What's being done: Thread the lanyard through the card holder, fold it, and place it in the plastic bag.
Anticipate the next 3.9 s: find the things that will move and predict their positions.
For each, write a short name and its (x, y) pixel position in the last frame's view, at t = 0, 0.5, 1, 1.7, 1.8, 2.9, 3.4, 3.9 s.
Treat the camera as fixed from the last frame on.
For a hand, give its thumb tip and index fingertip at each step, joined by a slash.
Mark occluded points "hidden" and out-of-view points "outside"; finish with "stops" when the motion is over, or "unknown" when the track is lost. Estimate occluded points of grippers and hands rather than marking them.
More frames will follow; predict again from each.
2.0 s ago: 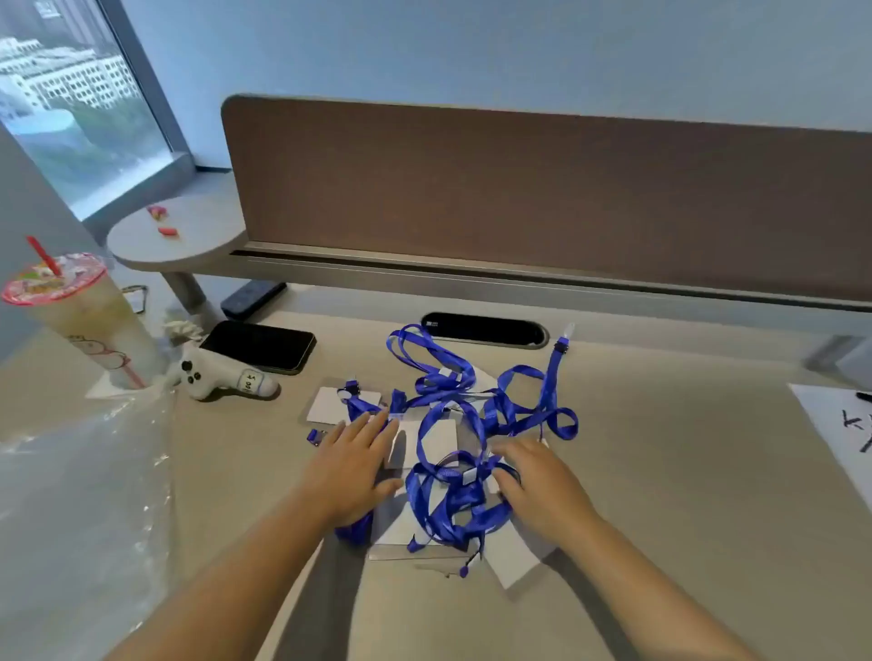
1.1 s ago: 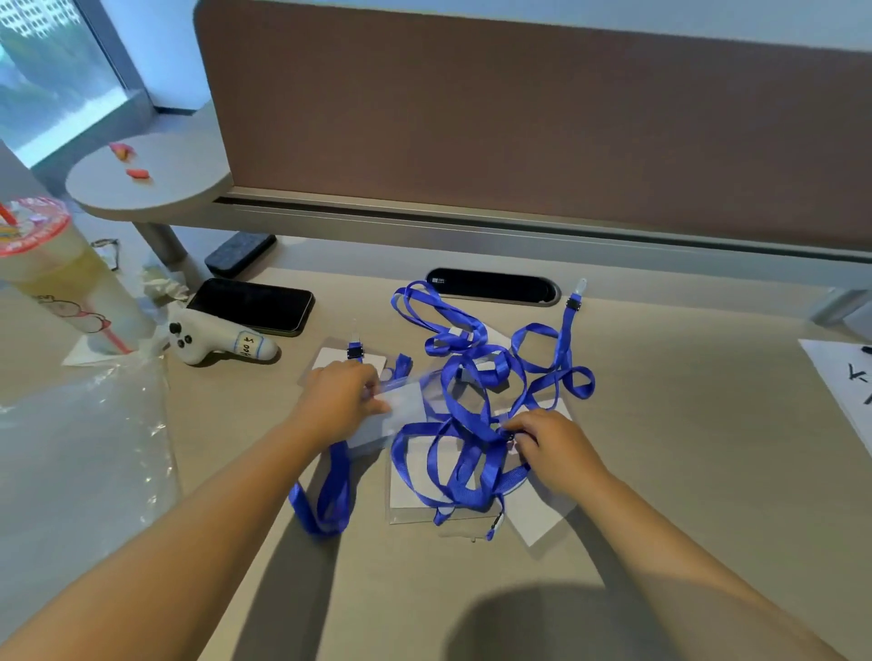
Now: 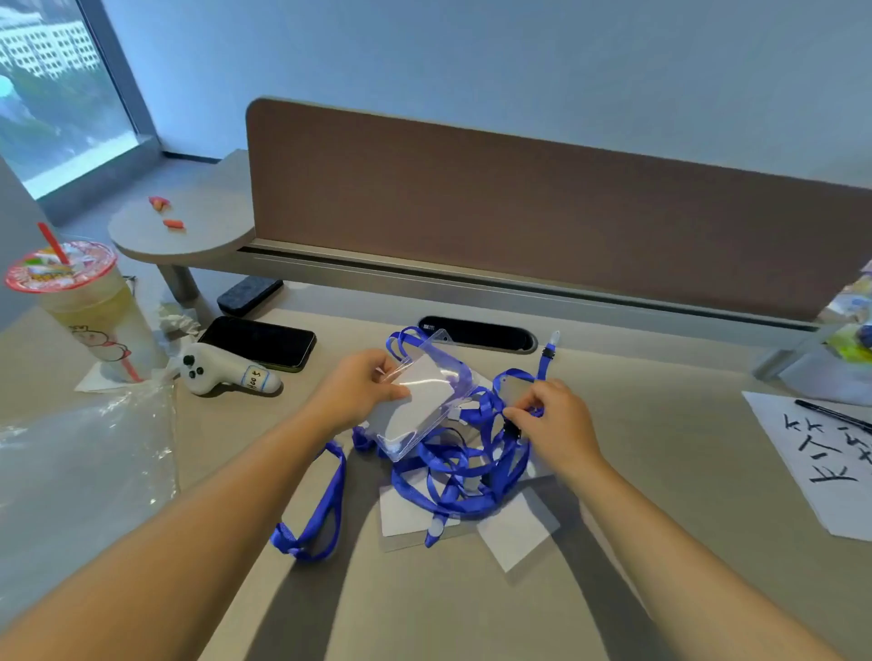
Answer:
clear card holder with white card: (416, 399) (435, 348) (445, 308) (418, 309) (410, 287) (351, 392) (352, 391) (324, 331)
blue lanyard: (480, 461) (499, 442) (513, 431) (501, 438) (499, 430) (465, 381) (427, 366) (435, 319)
left hand: (410, 384)/(396, 381) (421, 334)/(420, 323) (437, 298)/(436, 269) (441, 252)/(417, 284) (428, 240)/(410, 272) (403, 347)/(391, 358) (406, 345)/(421, 308) (361, 282)/(365, 269)
right hand: (506, 402)/(513, 410) (507, 329)/(516, 332) (487, 275)/(511, 250) (447, 278)/(476, 287) (443, 279)/(464, 272) (442, 317)/(423, 305) (412, 300)/(390, 299) (420, 297)/(415, 296)

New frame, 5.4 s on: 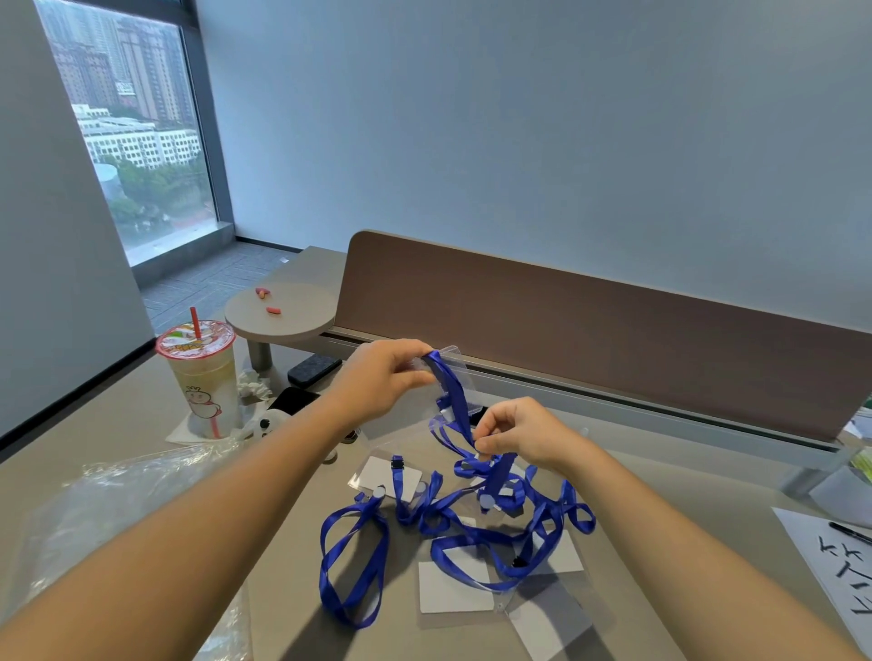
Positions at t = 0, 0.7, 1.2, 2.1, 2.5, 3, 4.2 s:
clear card holder with white card: (409, 406) (413, 466) (400, 440) (381, 490) (301, 576) outside outside
blue lanyard: (461, 416) (468, 452) (451, 421) (420, 469) (342, 557) outside outside
clear zip plastic bag: (123, 538) (123, 538) (123, 538) (123, 538) (123, 538) (123, 538) (162, 542)
left hand: (434, 368)/(445, 354) (455, 438)/(463, 436) (439, 408)/(450, 389) (415, 458)/(414, 441) (306, 575)/(308, 545) outside outside
right hand: (474, 441)/(473, 442) (472, 413)/(470, 416) (456, 404)/(457, 406) (411, 484)/(411, 464) (341, 573)/(326, 566) outside outside/(180, 654)

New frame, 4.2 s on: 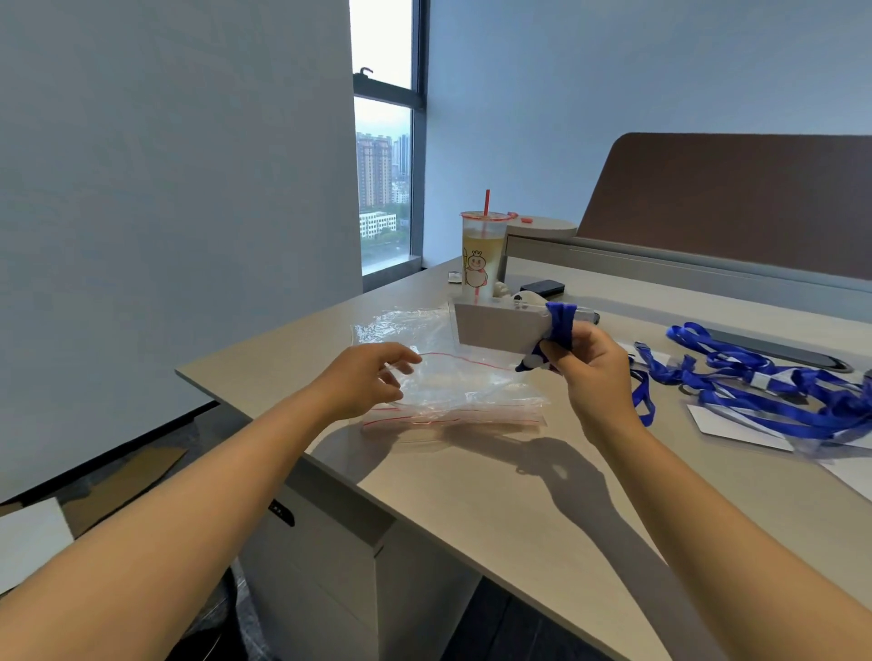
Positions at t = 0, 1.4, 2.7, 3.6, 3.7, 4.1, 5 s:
clear card holder with white card: (511, 327) (493, 364) (475, 350) (425, 371) (425, 371) (460, 370) outside
blue lanyard: (557, 330) (479, 317) (457, 285) (369, 337) (370, 338) (389, 341) hidden
clear zip plastic bag: (443, 361) (449, 366) (437, 336) (451, 312) (451, 313) (449, 304) outside
left hand: (403, 389)/(421, 357) (451, 332)/(457, 297) (429, 252)/(423, 229) (402, 272)/(402, 284) (401, 271)/(402, 281) (386, 276)/(371, 258) (858, 287)/(840, 177)
right hand: (546, 341)/(539, 320) (497, 324)/(493, 315) (492, 289)/(501, 272) (494, 296)/(507, 294) (498, 313)/(499, 314) (522, 268)/(526, 263) outside

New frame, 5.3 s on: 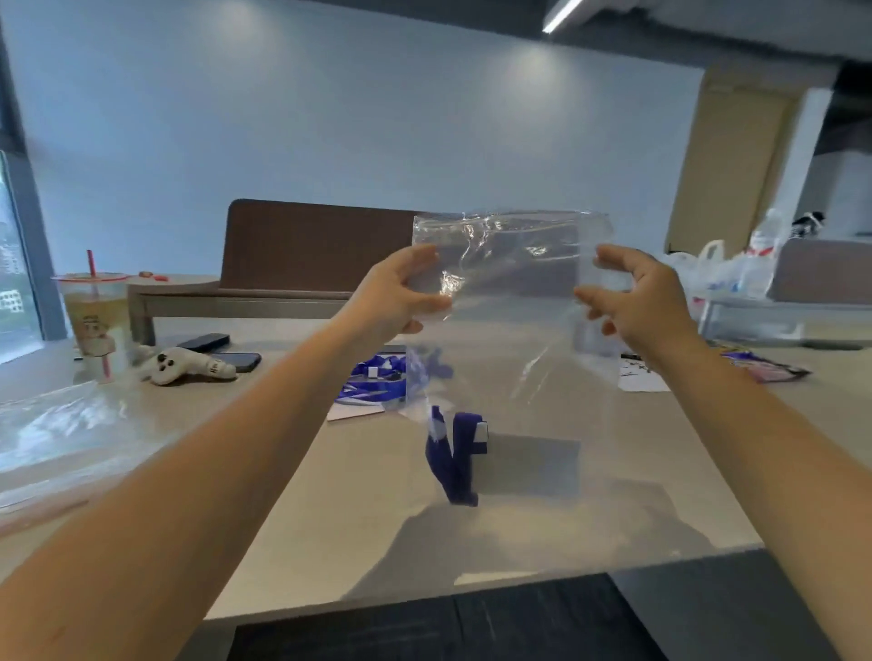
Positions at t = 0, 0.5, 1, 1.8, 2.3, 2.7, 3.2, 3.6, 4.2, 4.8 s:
clear card holder with white card: (518, 466) (550, 509) (564, 529) (572, 509) hidden hidden hidden hidden hidden hidden
blue lanyard: (454, 455) (503, 470) (508, 474) (513, 458) (466, 446) (466, 446) (466, 446) (466, 446) hidden hidden
clear zip plastic bag: (507, 361) (538, 423) (535, 451) (540, 442) (522, 414) stops
clear card holder with white card: (354, 408) (354, 408) (354, 408) (354, 408) (354, 408) (354, 408) (354, 408) (333, 408) (319, 418) (320, 413)
blue lanyard: (372, 388) (372, 388) (372, 388) (372, 388) (372, 388) (372, 388) (362, 389) (362, 389) (362, 404) (357, 405)
left hand: (449, 298)/(439, 243) (498, 389)/(484, 344) (507, 422)/(497, 394) (421, 412)/(414, 381) (361, 417)/(347, 404) (381, 413)/(368, 388) (363, 419)/(350, 382) (348, 409)/(343, 389) (337, 429)/(329, 414) (328, 420)/(324, 387)
right hand: (574, 282)/(594, 240) (561, 388)/(589, 354) (540, 421)/(553, 404) (487, 414)/(492, 397) (410, 419)/(421, 412) (408, 400)/(406, 393) (384, 395)/(380, 390) (382, 371)/(381, 374) (390, 380)/(390, 384) (386, 393)/(384, 384)

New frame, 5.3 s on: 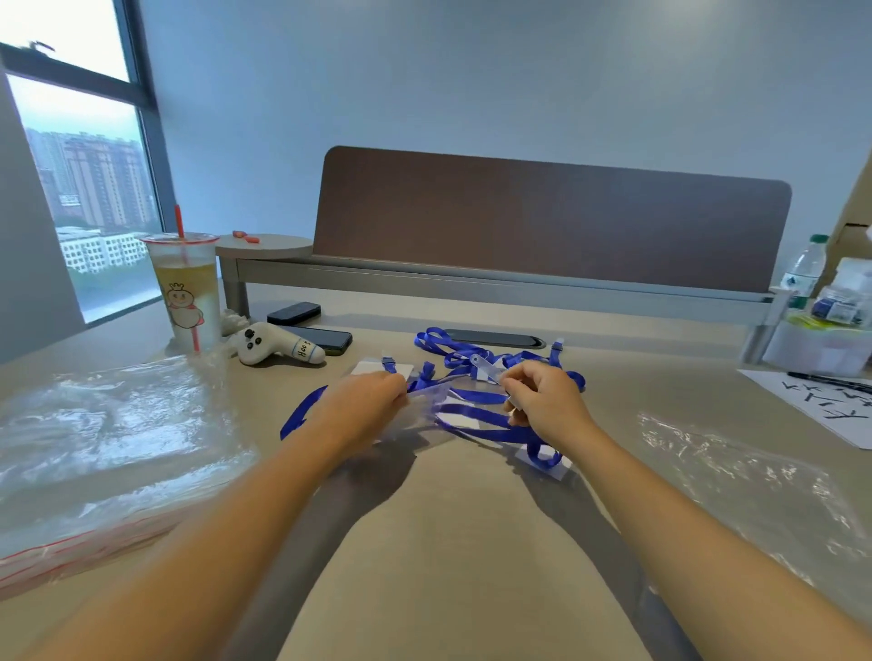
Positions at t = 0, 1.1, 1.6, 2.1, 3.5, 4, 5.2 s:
clear card holder with white card: (406, 412) (391, 401) (363, 359) (340, 420) (341, 385) (353, 421) (356, 403)
blue lanyard: (497, 420) (471, 449) (444, 434) (454, 435) (416, 395) (428, 420) (420, 385)
left hand: (404, 404)/(405, 384) (403, 336)/(386, 363) (361, 312)/(351, 328) (375, 381)/(360, 385) (351, 338)/(354, 319) (378, 388)/(394, 377) (372, 358)/(376, 343)
right hand: (502, 372)/(495, 378) (420, 351)/(446, 371) (414, 375)/(401, 367) (424, 392)/(414, 397) (424, 404)/(406, 405) (425, 392)/(418, 391) (407, 367)/(406, 366)

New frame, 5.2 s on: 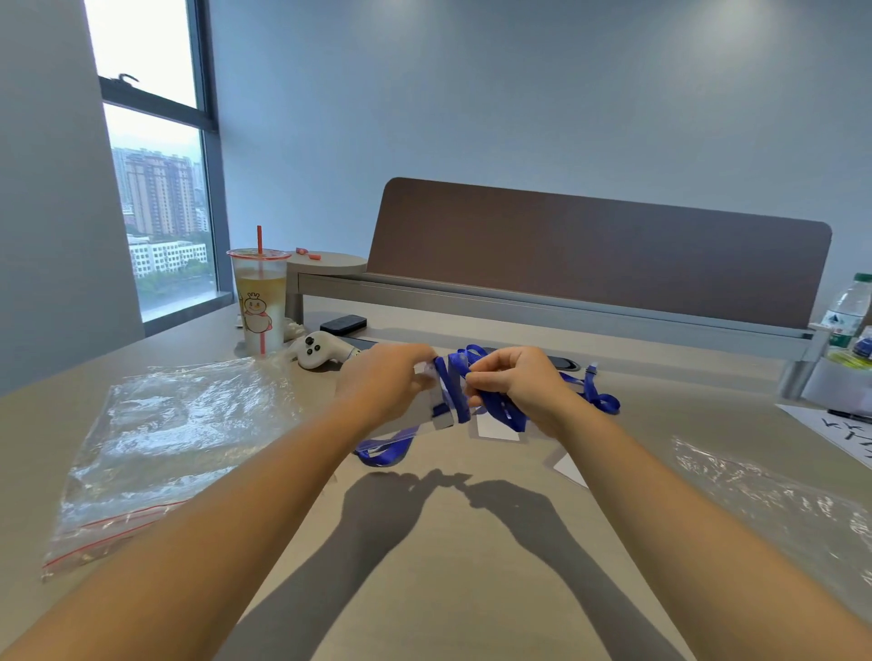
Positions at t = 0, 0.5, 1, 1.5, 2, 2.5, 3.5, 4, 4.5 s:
clear card holder with white card: (416, 406) (415, 399) (416, 397) (368, 405) (287, 421) (276, 400) (253, 407) (268, 409) (267, 433)
blue lanyard: (480, 393) (472, 384) (458, 389) (420, 401) (337, 409) (331, 395) (283, 367) (267, 368) (264, 395)
left hand: (434, 367)/(435, 354) (438, 360)/(441, 343) (433, 368)/(434, 358) (329, 410)/(326, 382) (160, 489)/(161, 475) (124, 467)/(142, 447) (197, 444)/(200, 367) (202, 384)/(214, 337) (197, 348)/(213, 327)
right hand: (465, 377)/(465, 375) (459, 377)/(460, 373) (444, 395)/(432, 383) (412, 398)/(399, 378) (328, 420)/(323, 389) (318, 405)/(318, 376) (283, 384)/(287, 341) (269, 369)/(270, 319) (245, 377)/(265, 368)

